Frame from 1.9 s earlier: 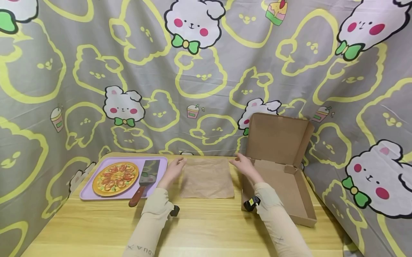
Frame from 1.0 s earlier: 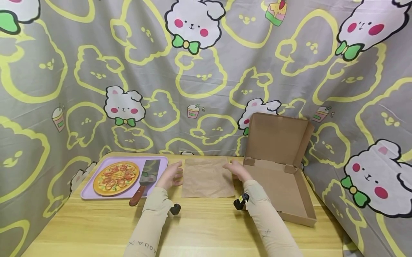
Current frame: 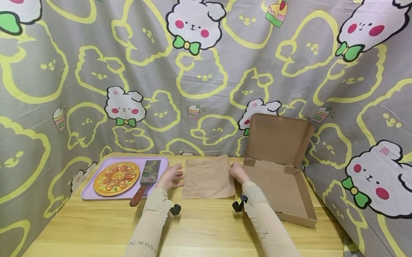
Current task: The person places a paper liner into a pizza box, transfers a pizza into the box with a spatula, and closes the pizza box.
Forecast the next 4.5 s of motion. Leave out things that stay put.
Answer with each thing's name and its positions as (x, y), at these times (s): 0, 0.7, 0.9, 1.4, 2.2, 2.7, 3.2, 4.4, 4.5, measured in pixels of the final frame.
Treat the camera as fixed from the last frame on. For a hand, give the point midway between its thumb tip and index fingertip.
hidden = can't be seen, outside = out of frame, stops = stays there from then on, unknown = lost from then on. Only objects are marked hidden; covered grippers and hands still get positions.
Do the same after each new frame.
brown paper liner: (208, 178) (207, 174) (207, 174) (208, 174) (210, 172) (216, 167) (227, 165) (262, 172) (265, 173)
left hand: (180, 168) (181, 170) (181, 171) (182, 172) (184, 168) (189, 162) (200, 160) (233, 164) (237, 164)
right hand: (233, 173) (232, 171) (232, 172) (233, 172) (236, 170) (241, 165) (253, 164) (288, 173) (292, 174)

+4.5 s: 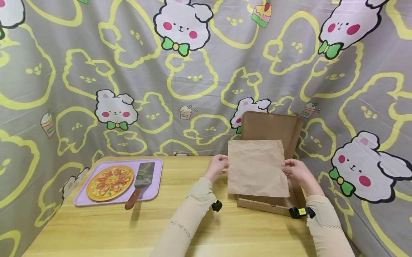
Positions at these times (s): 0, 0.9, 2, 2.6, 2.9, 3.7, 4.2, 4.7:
brown paper liner: (257, 168) (269, 178) (268, 182) stops
left hand: (230, 162) (245, 171) (249, 168) (251, 166) (251, 168) (259, 171) (259, 182) (259, 181)
right hand: (283, 168) (297, 178) (295, 179) (293, 178) (292, 175) (278, 166) (272, 174) (276, 174)

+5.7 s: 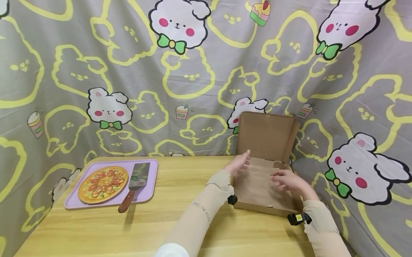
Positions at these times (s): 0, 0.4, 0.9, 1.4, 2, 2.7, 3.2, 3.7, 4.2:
left hand: (252, 156) (253, 160) (248, 158) (249, 157) (241, 153) (223, 158) (209, 165) (193, 165) (172, 165)
right hand: (273, 178) (267, 191) (274, 195) (275, 193) (276, 188) (272, 183) (259, 180) (243, 178) (226, 178)

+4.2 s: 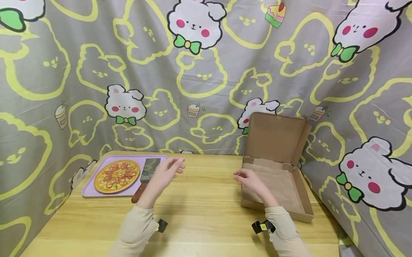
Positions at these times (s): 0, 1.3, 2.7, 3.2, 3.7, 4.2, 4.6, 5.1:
metal spatula with wooden handle: (148, 176) (148, 176) (148, 176) (148, 178) (148, 179) (152, 175) (155, 169) (157, 164)
left hand: (183, 160) (130, 155) (104, 164) (105, 168) (112, 167) (117, 163) (130, 161) (149, 168)
right hand: (235, 177) (184, 185) (139, 197) (131, 200) (137, 200) (141, 200) (146, 195) (153, 193)

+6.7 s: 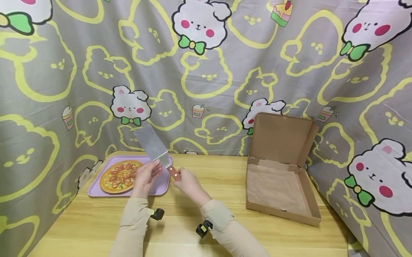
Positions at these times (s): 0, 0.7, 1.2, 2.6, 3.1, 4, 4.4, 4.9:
metal spatula with wooden handle: (161, 156) (162, 154) (165, 154) (174, 154) (172, 159) (171, 166) (171, 164) (175, 160)
left hand: (158, 163) (161, 162) (162, 161) (126, 167) (107, 174) (88, 184) (86, 191) (87, 194)
right hand: (175, 181) (179, 175) (181, 173) (189, 173) (189, 176) (188, 181) (191, 178) (195, 169)

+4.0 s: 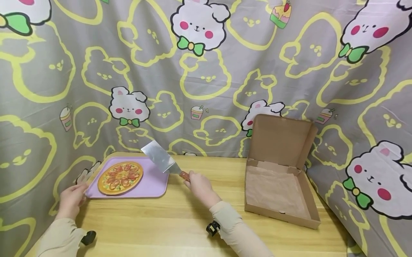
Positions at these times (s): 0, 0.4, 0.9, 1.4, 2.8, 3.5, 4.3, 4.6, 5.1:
metal spatula with wooden handle: (169, 167) (170, 166) (174, 161) (170, 168) (160, 182) (157, 182) (155, 183) (154, 184) (150, 182)
left hand: (86, 186) (84, 192) stops
right hand: (187, 182) (189, 180) (194, 171) (189, 172) (176, 176) (173, 174) (170, 179) (168, 177) (164, 178)

